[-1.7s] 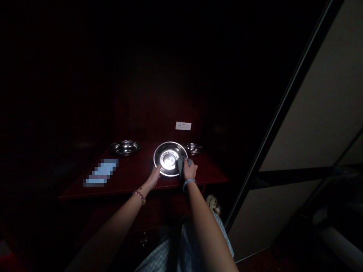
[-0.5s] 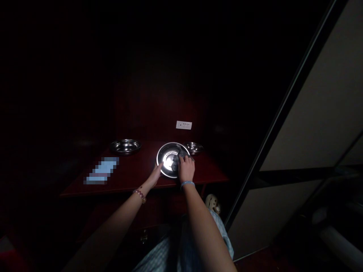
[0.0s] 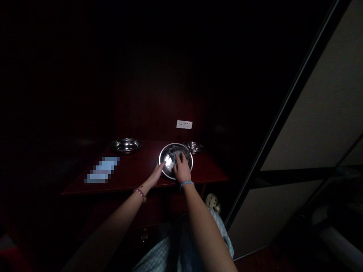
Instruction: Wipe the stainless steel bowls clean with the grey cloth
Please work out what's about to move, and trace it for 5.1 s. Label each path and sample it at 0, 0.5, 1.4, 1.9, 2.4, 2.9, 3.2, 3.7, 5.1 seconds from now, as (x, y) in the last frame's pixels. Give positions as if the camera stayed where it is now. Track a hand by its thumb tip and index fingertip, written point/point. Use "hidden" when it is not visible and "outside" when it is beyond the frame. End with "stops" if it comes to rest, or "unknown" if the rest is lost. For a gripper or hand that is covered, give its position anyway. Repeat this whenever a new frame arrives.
grey cloth: (177, 156) (169, 157) (167, 161) stops
right hand: (176, 165)/(175, 153) (168, 166)/(163, 160) (174, 160)/(173, 161) (172, 160)/(171, 162) (174, 161)/(173, 162) (172, 159)/(172, 161) stops

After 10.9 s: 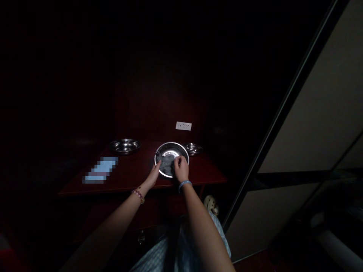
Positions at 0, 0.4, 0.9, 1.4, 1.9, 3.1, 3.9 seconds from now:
large stainless steel bowl: (172, 159) (172, 160) (172, 160) (172, 160) (172, 159) (167, 156) (165, 156)
right hand: (176, 158)/(175, 160) (176, 158)/(174, 160) (175, 158)/(173, 160) (176, 158)/(174, 160) (174, 161)/(173, 162) (156, 175)/(155, 164) (168, 170)/(164, 167)

